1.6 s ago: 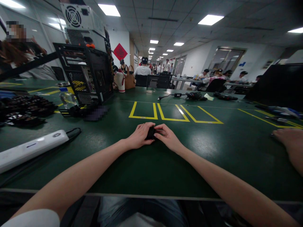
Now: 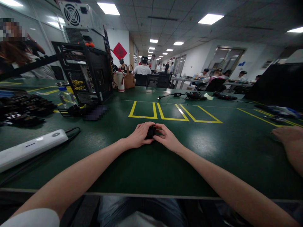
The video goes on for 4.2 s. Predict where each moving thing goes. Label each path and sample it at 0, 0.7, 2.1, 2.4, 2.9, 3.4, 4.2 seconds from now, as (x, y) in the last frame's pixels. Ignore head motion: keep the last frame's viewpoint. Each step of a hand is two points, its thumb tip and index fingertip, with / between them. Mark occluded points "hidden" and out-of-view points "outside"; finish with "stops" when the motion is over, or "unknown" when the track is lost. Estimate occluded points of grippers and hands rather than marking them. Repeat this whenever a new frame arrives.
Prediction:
black rounded plastic housing: (151, 132) (150, 132) (150, 132) (150, 132) (150, 132) (149, 129) (142, 172)
small flat black part: (157, 132) hidden hidden (157, 133) (158, 132) (160, 132) (155, 168)
left hand: (153, 140)/(156, 125) (153, 140)/(156, 125) (153, 140)/(155, 126) (152, 140)/(156, 125) (152, 140)/(156, 125) (153, 136)/(153, 122) (142, 179)/(153, 158)
right hand: (155, 137)/(154, 127) (155, 137)/(154, 128) (155, 136)/(155, 131) (156, 138)/(154, 128) (157, 137)/(155, 129) (157, 136)/(159, 127) (147, 175)/(151, 160)

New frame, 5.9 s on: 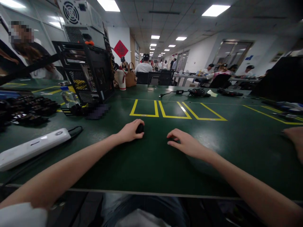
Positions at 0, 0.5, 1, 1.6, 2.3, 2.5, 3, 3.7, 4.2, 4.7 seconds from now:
black rounded plastic housing: (140, 129) (156, 121) (155, 127) stops
left hand: (143, 134)/(144, 126) (159, 127)/(159, 114) (157, 134)/(160, 119) (155, 133)/(158, 120) stops
right hand: (170, 142)/(167, 138) (157, 119)/(157, 118) (158, 129)/(157, 122) stops

